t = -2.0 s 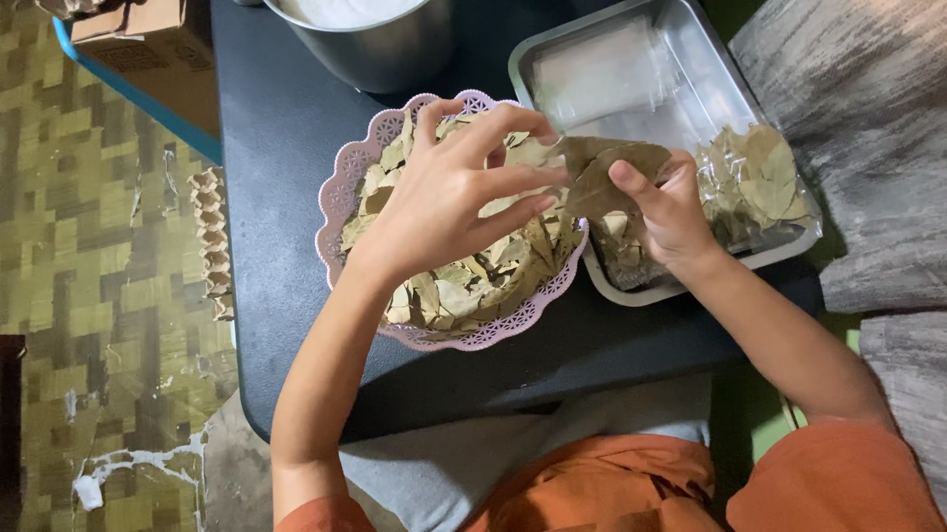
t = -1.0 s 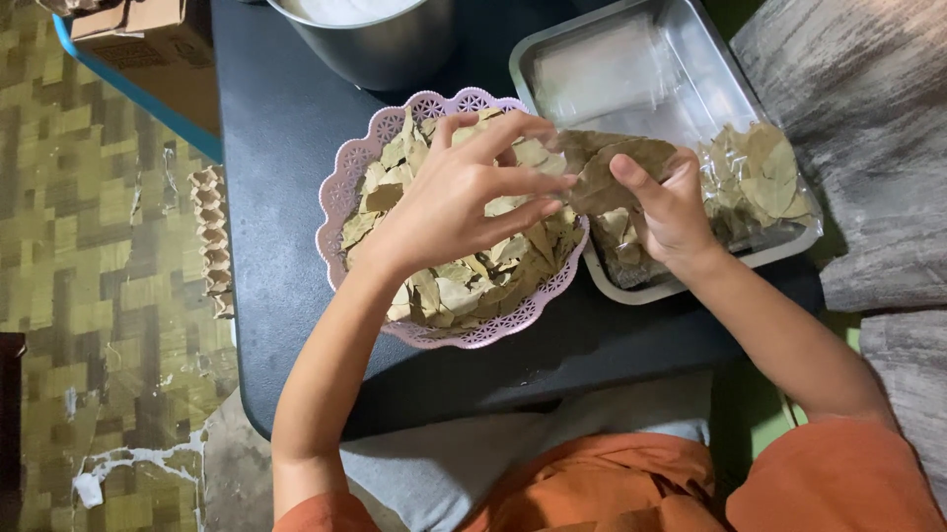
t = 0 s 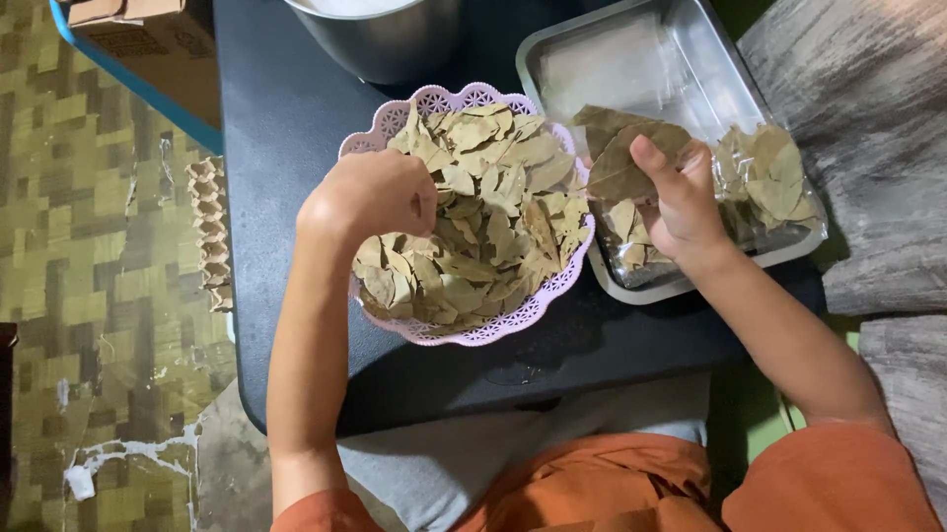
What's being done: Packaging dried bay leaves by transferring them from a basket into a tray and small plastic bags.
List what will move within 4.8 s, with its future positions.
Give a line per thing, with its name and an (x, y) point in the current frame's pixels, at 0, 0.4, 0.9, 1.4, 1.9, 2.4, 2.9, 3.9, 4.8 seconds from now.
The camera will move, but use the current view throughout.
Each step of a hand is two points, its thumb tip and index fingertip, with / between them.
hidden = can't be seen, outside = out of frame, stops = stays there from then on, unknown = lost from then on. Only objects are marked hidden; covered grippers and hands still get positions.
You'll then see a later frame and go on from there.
small clear plastic bag of bay leaves: (630, 152) (627, 154) (630, 153) (628, 154) (623, 157) (621, 158) (620, 162) (617, 167) (611, 174)
dried bay leaf: hidden hidden hidden (473, 167) (539, 145) (543, 162) (578, 157) (583, 174) (600, 190)
left hand: (424, 227)/(429, 220) (421, 240)/(440, 227) (464, 204)/(475, 200) (451, 162)/(484, 130) (530, 151)/(519, 115) (526, 145)/(523, 152) (545, 167)/(553, 141) (543, 170)/(553, 159) (564, 193)/(578, 184)
right hand: (637, 135)/(630, 149) (635, 134)/(629, 147) (636, 133)/(631, 150) (632, 146)/(628, 148) (626, 152)/(623, 151) (626, 153)/(629, 148) (622, 146)/(621, 154) (616, 150)/(616, 156) (610, 165)/(614, 163)

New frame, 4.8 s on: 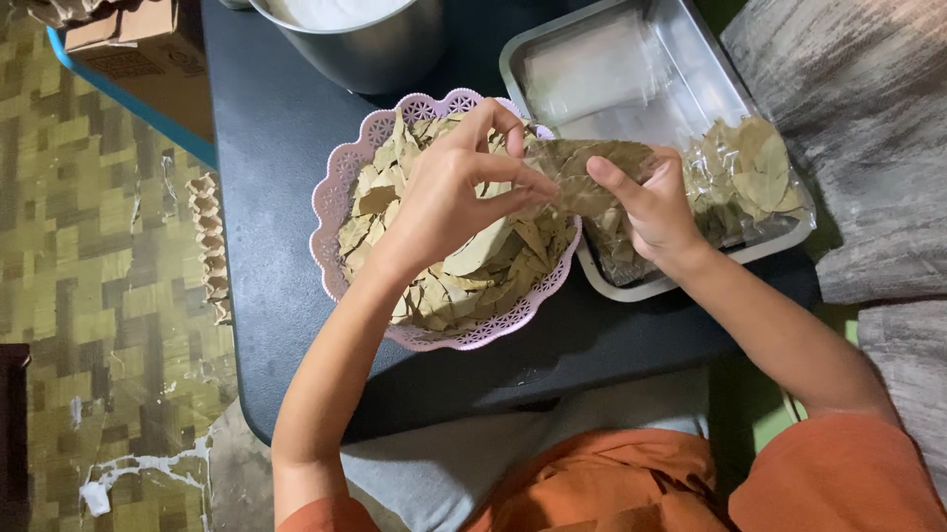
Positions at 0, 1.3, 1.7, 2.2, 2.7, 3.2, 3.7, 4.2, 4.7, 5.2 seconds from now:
small clear plastic bag of bay leaves: (595, 173) (607, 152) (610, 150) (615, 145) (605, 158) stops
dried bay leaf: hidden hidden (474, 132) (472, 112) (551, 148) (569, 159) hidden hidden hidden hidden
left hand: (546, 194)/(558, 184) (441, 224)/(447, 213) (443, 119)/(445, 118) (433, 100)/(434, 91) (515, 148)/(511, 136) (541, 156)/(529, 147) (517, 142)/(554, 141) (524, 149)/(552, 139) (541, 170)/(575, 152) (548, 176)/(580, 147)
right hand: (593, 164)/(598, 161) (608, 136)/(609, 141) (615, 142)/(618, 144) (619, 137)/(618, 139) (607, 154)/(610, 147) (587, 161)/(594, 150) (609, 151)/(604, 138) stops

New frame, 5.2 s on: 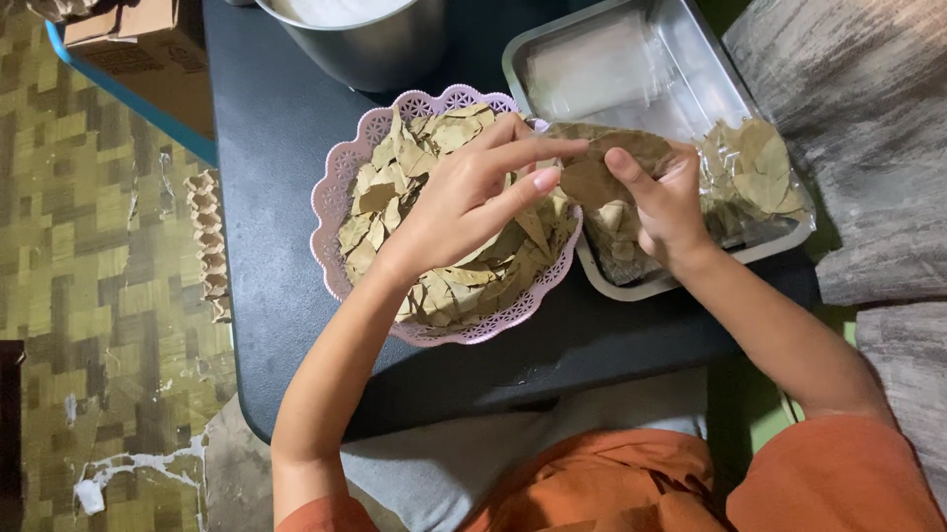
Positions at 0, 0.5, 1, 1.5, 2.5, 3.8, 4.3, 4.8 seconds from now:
small clear plastic bag of bay leaves: (605, 163) (605, 163) (601, 163) (623, 143) (623, 143) (608, 152) (608, 154) (601, 162)
dried bay leaf: hidden hidden hidden hidden (479, 180) (495, 142) (512, 142) (541, 162)
left hand: (555, 174)/(585, 146) (563, 190)/(581, 176) (556, 185)/(581, 174) (505, 124)/(513, 120) (474, 189)/(473, 178) (466, 134)/(491, 97) (503, 133)/(481, 124) (518, 161)/(492, 169)
right hand: (608, 153)/(603, 143) (612, 155)/(611, 151) (609, 158)/(608, 150) (632, 134)/(624, 132) (632, 122)/(630, 132) (616, 148)/(612, 149) (616, 148)/(608, 145) (610, 157)/(604, 151)

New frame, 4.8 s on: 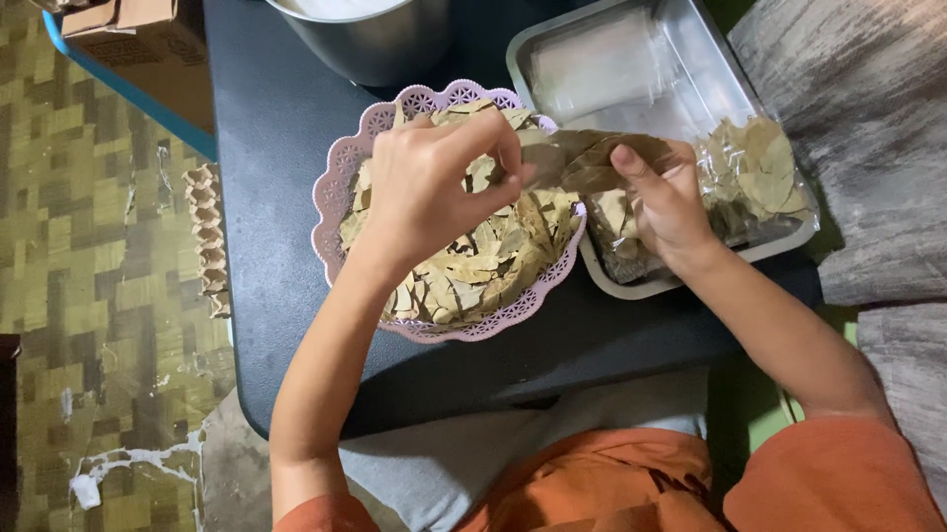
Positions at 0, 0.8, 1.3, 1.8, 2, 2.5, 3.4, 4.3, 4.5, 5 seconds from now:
dried bay leaf: (547, 160) (564, 170) (569, 173) hidden hidden hidden hidden hidden hidden hidden
dried bay leaf: hidden hidden hidden hidden hidden hidden hidden (507, 134) (532, 155) (562, 166)
left hand: (524, 158)/(498, 165) (527, 168)/(535, 162) (541, 187)/(552, 161) (540, 184)/(536, 165) (534, 184)/(548, 158) (496, 145)/(438, 175) (462, 179)/(451, 176) (483, 104)/(461, 135) (513, 130)/(494, 159) (541, 155)/(522, 169)
right hand: (616, 155)/(609, 149) (612, 142)/(607, 140) (618, 145)/(608, 139) (618, 145)/(610, 144) (617, 145)/(610, 138) (621, 137)/(615, 136) (625, 129)/(618, 129) (627, 138)/(620, 140) (620, 143)/(620, 144) (617, 146)/(612, 141)

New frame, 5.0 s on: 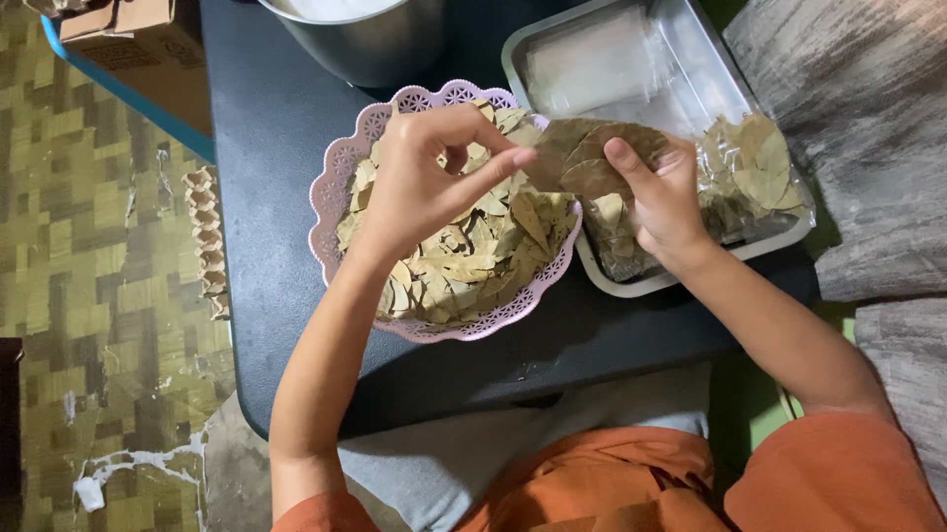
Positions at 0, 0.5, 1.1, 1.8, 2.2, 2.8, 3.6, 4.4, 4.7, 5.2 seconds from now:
small clear plastic bag of bay leaves: (599, 155) (603, 153) (602, 153) (607, 144) stops
left hand: (533, 155)/(514, 169) (517, 138)/(510, 152) (516, 145)/(522, 152) (466, 164)/(460, 157) (411, 185)/(408, 168) (410, 173)/(405, 166) (394, 139)/(396, 150) (490, 196)/(512, 147) (490, 192)/(506, 163) (486, 212)/(507, 149)
right hand: (611, 145)/(606, 140) (610, 143)/(609, 139) (611, 141)/(609, 139) (619, 124)/(615, 125) (620, 124)/(614, 130) stops

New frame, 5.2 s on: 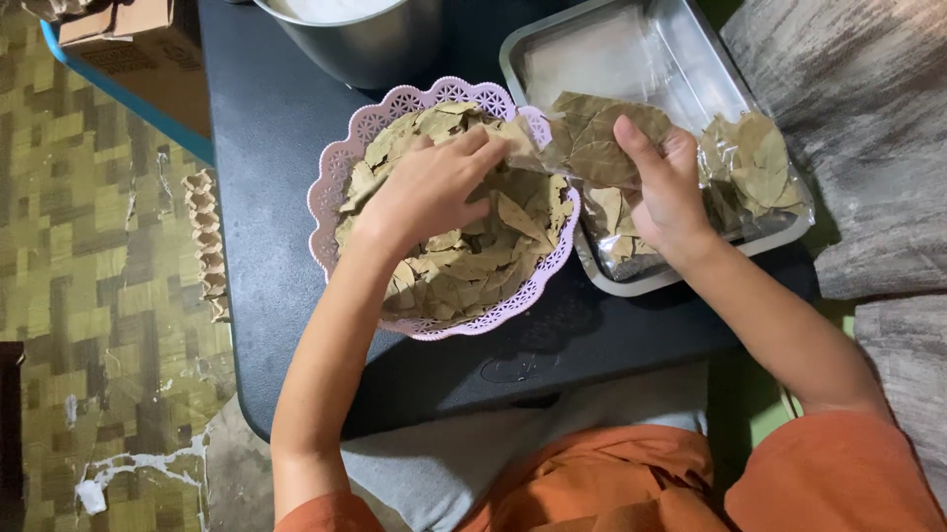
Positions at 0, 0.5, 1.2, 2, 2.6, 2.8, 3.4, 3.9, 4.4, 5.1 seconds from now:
dried bay leaf: hidden hidden (451, 178) (499, 135) (543, 165) (550, 163) hidden hidden hidden hidden
left hand: (484, 211)/(504, 148) (466, 179)/(465, 166) (446, 148)/(448, 142) (478, 118)/(469, 109) (517, 159)/(521, 145) (524, 157)/(535, 148) (510, 153)/(512, 160) (508, 158)/(514, 155) (486, 223)/(487, 218) (500, 231)/(511, 194)
right hand: (622, 118)/(614, 124) (626, 118)/(622, 127) (622, 124)/(621, 135) (617, 132)/(615, 133) (605, 129)/(610, 147) (605, 131)/(610, 151) (611, 138)/(616, 142) (612, 137)/(607, 133) (618, 117)/(611, 128) (605, 135)/(612, 133)

